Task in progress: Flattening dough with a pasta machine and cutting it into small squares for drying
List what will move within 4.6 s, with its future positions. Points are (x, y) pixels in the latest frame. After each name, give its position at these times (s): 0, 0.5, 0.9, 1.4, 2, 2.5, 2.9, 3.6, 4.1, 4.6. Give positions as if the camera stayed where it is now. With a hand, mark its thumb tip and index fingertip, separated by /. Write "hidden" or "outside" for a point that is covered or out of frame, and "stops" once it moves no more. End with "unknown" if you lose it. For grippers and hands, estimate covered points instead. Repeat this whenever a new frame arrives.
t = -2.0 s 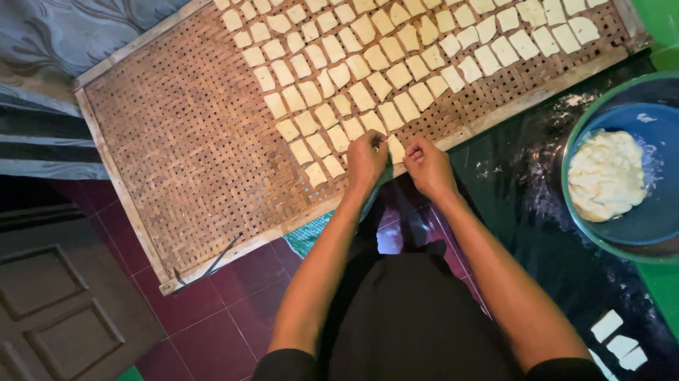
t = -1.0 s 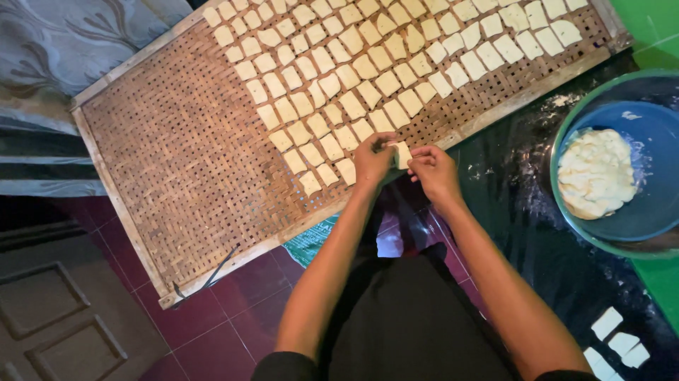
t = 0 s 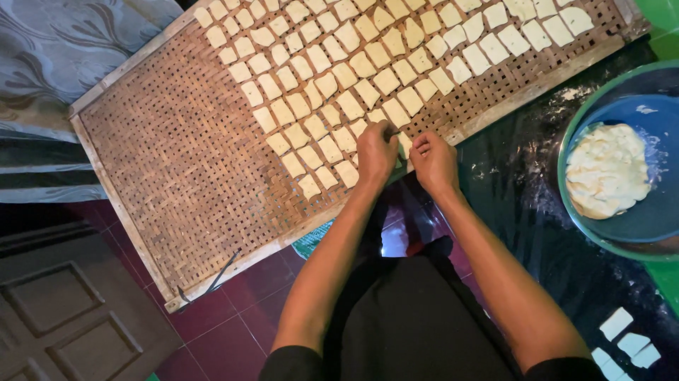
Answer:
rectangular dough piece: (615, 323) (615, 323) (615, 323) (615, 323) (615, 323) (615, 323) (618, 305) (642, 333) (619, 330) (605, 318)
dough piece with rounded edge: (632, 343) (632, 343) (632, 343) (632, 343) (632, 343) (632, 343) (632, 343) (632, 343) (632, 343) (637, 321)
left hand: (396, 140)/(396, 134) (393, 144)/(392, 141) (394, 145)/(400, 143) (427, 178)/(427, 163) (509, 241)/(516, 230) (574, 330)/(586, 324) (569, 331)/(578, 321) (620, 326)/(637, 295) (603, 306)/(605, 299) (595, 294)/(596, 288)
right hand: (410, 152)/(413, 149) (416, 157)/(417, 155) (425, 164)/(422, 159) (464, 192)/(461, 182) (574, 286)/(574, 275) (622, 336)/(633, 329) (599, 295)/(612, 291) (615, 311)/(617, 307) (654, 332)/(660, 324) (627, 310)/(636, 313)

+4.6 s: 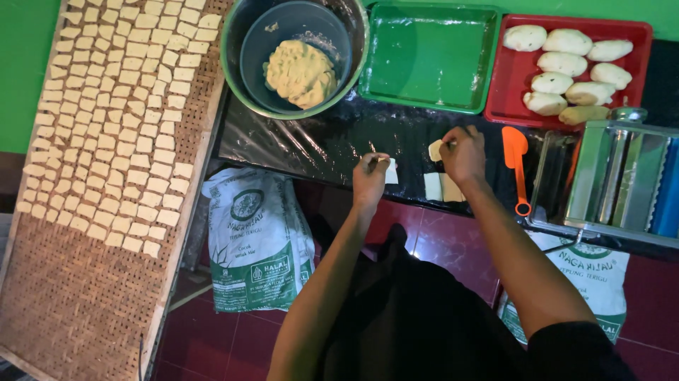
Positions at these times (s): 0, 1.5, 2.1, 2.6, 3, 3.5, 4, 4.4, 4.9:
rectangular dough piece: (390, 170) (255, 194) hidden hidden hidden hidden hidden (197, 172) (211, 174)
dough piece with rounded edge: (436, 150) (264, 168) (227, 170) (216, 162) (212, 161) (205, 158) (206, 160) (209, 159) (212, 159)
left hand: (389, 160)/(390, 155) (263, 172)/(264, 166) (214, 181)/(218, 174) (203, 170)/(206, 166) (197, 167)/(200, 163) (192, 165)/(193, 162) (189, 168)/(191, 165) (203, 174)/(198, 163) (211, 171)/(217, 167)
right hand: (442, 148)/(446, 145) (267, 163)/(260, 153) (241, 169)/(242, 163) (228, 163)/(228, 159) (221, 162)/(219, 159) (208, 155)/(205, 154) (209, 160)/(208, 155) (215, 177)/(215, 168) (216, 175)/(210, 166)

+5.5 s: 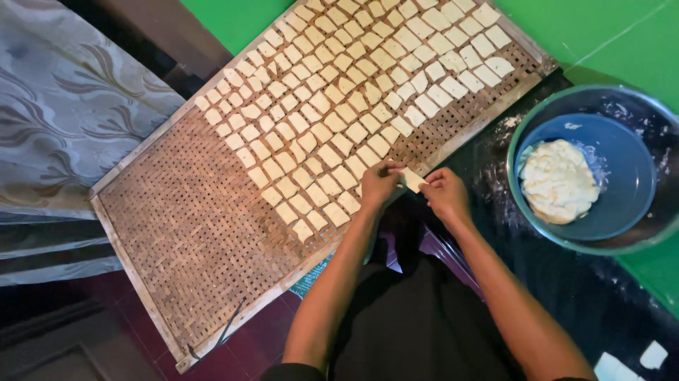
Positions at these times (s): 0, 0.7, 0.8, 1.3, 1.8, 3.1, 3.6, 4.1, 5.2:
rectangular dough piece: (413, 180) (407, 153) (405, 152) (406, 151) (404, 151) (429, 158) stops
rectangular dough piece: (607, 367) (607, 367) (607, 367) (607, 367) (607, 367) (607, 367) (607, 367) (607, 367) (627, 358)
rectangular dough piece: (622, 375) (622, 375) (622, 375) (622, 375) (622, 375) (622, 375) (622, 375) (622, 375) (648, 375)
left hand: (401, 177)/(403, 166) (395, 147)/(399, 140) (395, 146)/(399, 139) (395, 147)/(398, 142) (391, 148)/(393, 146) (447, 255)/(455, 254) (487, 291)/(496, 290) (603, 363)/(617, 358) (636, 359)/(637, 353)
right hand: (422, 188)/(427, 184) (418, 164)/(416, 160) (417, 165)/(416, 162) (416, 162)/(416, 160) (415, 159)/(415, 158) (528, 274)/(521, 263) (621, 369)/(625, 361) (660, 371)/(663, 360) outside/(671, 376)

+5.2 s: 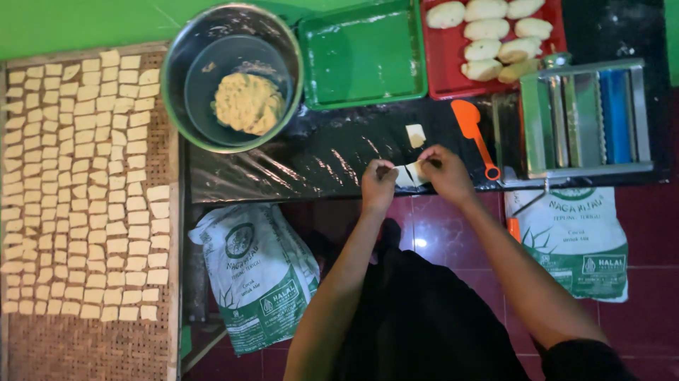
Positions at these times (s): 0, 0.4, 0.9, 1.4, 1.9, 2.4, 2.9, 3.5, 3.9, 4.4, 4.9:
rectangular dough piece: (402, 176) (338, 182) (238, 210) hidden hidden hidden (178, 172) (179, 153) (175, 155) (168, 158) (157, 155)
rectangular dough piece: (417, 173) (346, 161) (234, 186) (189, 189) (176, 176) (167, 176) (161, 173) (154, 170) stops
left hand: (395, 173)/(394, 168) (327, 158)/(333, 153) (218, 185)/(219, 182) (170, 198)/(169, 194) (161, 182)/(162, 180) (155, 184)/(151, 182) (162, 176)/(159, 166) (168, 157)/(163, 151) (164, 160)/(161, 152) (157, 161)/(155, 158) (179, 173)/(176, 168)
right hand: (422, 167)/(419, 161) (343, 150)/(340, 145) (232, 181)/(232, 174) (204, 187)/(205, 179) (191, 174)/(190, 170) (184, 174)/(184, 170) (185, 178)/(190, 173) (181, 155)/(185, 146) (181, 157)/(184, 152) (180, 160)/(179, 155) (216, 169)/(213, 166)

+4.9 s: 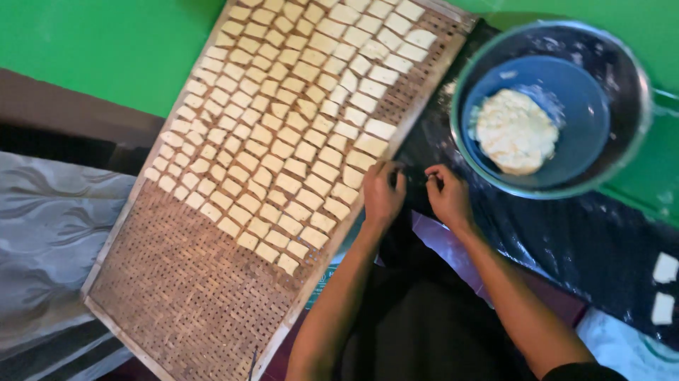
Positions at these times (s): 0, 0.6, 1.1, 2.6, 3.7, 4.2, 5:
small dough piece: (665, 268) (665, 268) (665, 268) (636, 285) hidden hidden hidden
rectangular dough piece: (663, 309) (663, 309) outside outside (457, 219) (401, 184) (380, 125)
left hand: (401, 174)/(402, 168) (507, 252)/(512, 247) (614, 313)/(623, 310) (637, 273)/(628, 263) (439, 205)/(443, 211) (400, 182)/(396, 179) (366, 125)/(366, 124)
right hand: (429, 181)/(426, 176) (566, 267)/(562, 259) outside outside (460, 221)/(454, 207) (410, 191)/(408, 184) (388, 130)/(390, 125)

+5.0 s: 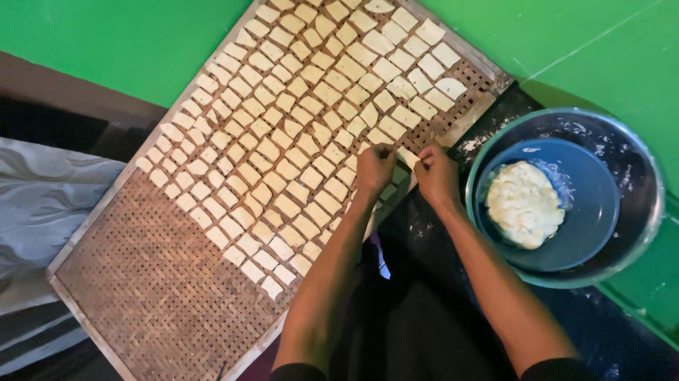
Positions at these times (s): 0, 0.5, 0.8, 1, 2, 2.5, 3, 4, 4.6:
small dough piece: hidden hidden hidden (405, 154) (419, 140) (418, 141) (414, 144) (418, 126) (418, 126)
left hand: (395, 155)/(394, 154) (395, 155)/(392, 149) (394, 150)/(390, 151) (397, 147)/(403, 147) (407, 137)/(409, 126) (407, 140)/(409, 130) (407, 138)/(408, 133) (453, 235)/(456, 230) (498, 299)/(506, 296)
right hand: (417, 166)/(420, 161) (415, 163)/(417, 160) (415, 160)/(417, 160) (406, 168)/(409, 162) (427, 141)/(428, 139) (425, 143)/(427, 141) (425, 144)/(426, 141) (522, 237)/(514, 234) (653, 348)/(661, 340)

